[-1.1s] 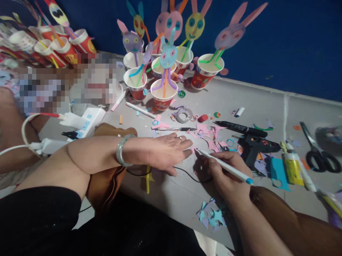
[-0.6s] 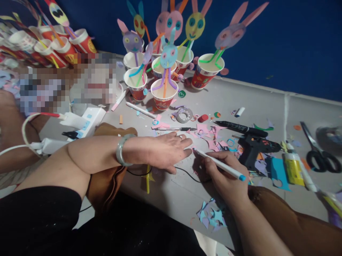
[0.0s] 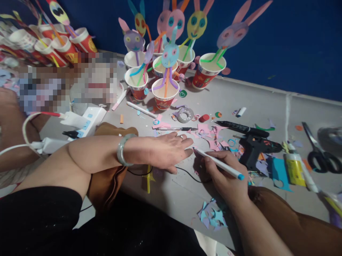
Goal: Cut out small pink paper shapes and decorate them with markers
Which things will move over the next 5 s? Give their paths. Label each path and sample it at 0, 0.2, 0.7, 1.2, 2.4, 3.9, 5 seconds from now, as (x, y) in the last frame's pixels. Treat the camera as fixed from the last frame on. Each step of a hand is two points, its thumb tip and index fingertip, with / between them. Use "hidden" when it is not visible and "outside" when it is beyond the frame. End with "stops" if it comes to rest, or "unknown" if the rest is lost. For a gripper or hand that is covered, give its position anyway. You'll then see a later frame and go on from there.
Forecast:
white marker with blue end: (219, 164) (219, 164) (219, 165) (218, 165) (224, 168) (220, 165) (221, 167)
right hand: (207, 157)/(206, 156) (207, 157)/(206, 156) (207, 157)/(207, 157) (207, 158)/(207, 160) (210, 160)/(211, 161) (206, 157)/(207, 157) (208, 158)/(209, 160)

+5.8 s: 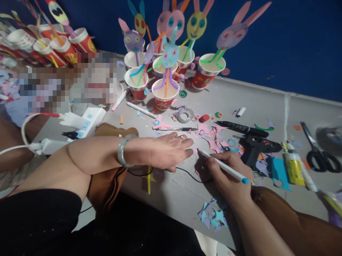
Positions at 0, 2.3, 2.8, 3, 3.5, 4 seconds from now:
white marker with blue end: (223, 166) (246, 166) (246, 165) (248, 164) (252, 161) (239, 150)
right hand: (209, 157)/(211, 159) (228, 153)/(229, 149) (229, 151)/(231, 150) (231, 150)/(232, 148) (236, 153)/(230, 144) (229, 155)/(227, 139)

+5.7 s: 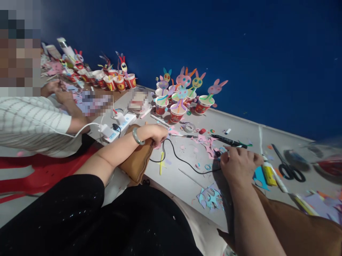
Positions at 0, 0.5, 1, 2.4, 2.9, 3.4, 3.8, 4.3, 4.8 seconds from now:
pink paper circle: hidden (194, 144) (186, 149) (182, 147) (182, 147) (182, 147) (182, 147) (181, 145) (196, 139)
left hand: (155, 146)/(157, 144) (189, 143)/(190, 142) (182, 148)/(187, 145) (168, 133)/(169, 130) (166, 132)/(169, 130) (178, 138)/(179, 136) (177, 133)/(180, 133) (183, 131)/(183, 132) (194, 140)/(189, 139)
right hand: (226, 152)/(225, 148) (230, 149)/(227, 146) (213, 152)/(210, 150) unknown

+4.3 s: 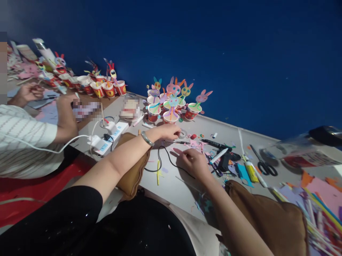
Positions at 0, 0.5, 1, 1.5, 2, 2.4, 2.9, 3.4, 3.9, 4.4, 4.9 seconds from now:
pink paper circle: (175, 152) (190, 146) (188, 149) (201, 155) (183, 160) (184, 161) (192, 164) (181, 163) (197, 155) (197, 149) (189, 157)
left hand: (176, 138)/(177, 139) (188, 147)/(183, 146) (184, 149)/(181, 149) (171, 141)/(172, 143) (169, 141)/(171, 138) (164, 139)/(165, 138) (161, 135)/(164, 133) (167, 133)/(168, 134) (177, 157)/(187, 160) (188, 157)/(187, 153) (172, 150)/(174, 149)
right hand: (182, 153)/(181, 157) (192, 149)/(192, 152) (188, 151)/(190, 156) (200, 157)/(203, 162) (186, 161)/(187, 168) (186, 163)/(190, 168) (196, 167)/(195, 165) (187, 163)/(181, 158) (200, 157)/(203, 163) (199, 151)/(198, 154) (191, 156)/(193, 163)

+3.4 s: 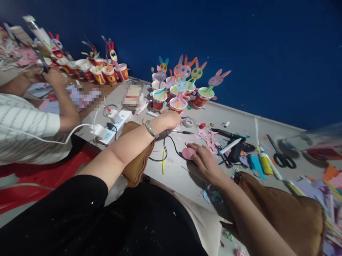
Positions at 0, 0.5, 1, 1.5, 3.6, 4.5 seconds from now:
pink paper circle: (189, 153) (206, 145) (207, 139) (197, 147) (193, 148) (193, 148)
left hand: (174, 122)/(175, 122) (183, 147)/(195, 150) (196, 147)/(195, 143) (179, 139)/(181, 139) (187, 165)/(190, 167) (188, 162)/(193, 160)
right hand: (194, 154)/(188, 148) (209, 148)/(212, 154) (209, 141)/(207, 144) (199, 147)/(202, 154) (245, 153)/(243, 153) unknown

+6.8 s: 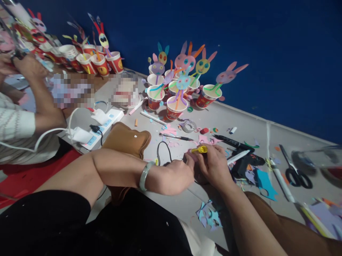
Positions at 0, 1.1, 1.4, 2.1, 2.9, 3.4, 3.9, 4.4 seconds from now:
yellow glue tube: (200, 149) (198, 151) (199, 150) (214, 152) (207, 153) (213, 153) (212, 151) (198, 149)
right hand: (197, 153)/(196, 148) (196, 153)/(196, 149) (197, 153)/(196, 149) (209, 153)/(211, 150) (202, 156)/(202, 153) (207, 155)/(208, 151) (205, 154)/(206, 149) (196, 152)/(195, 147)

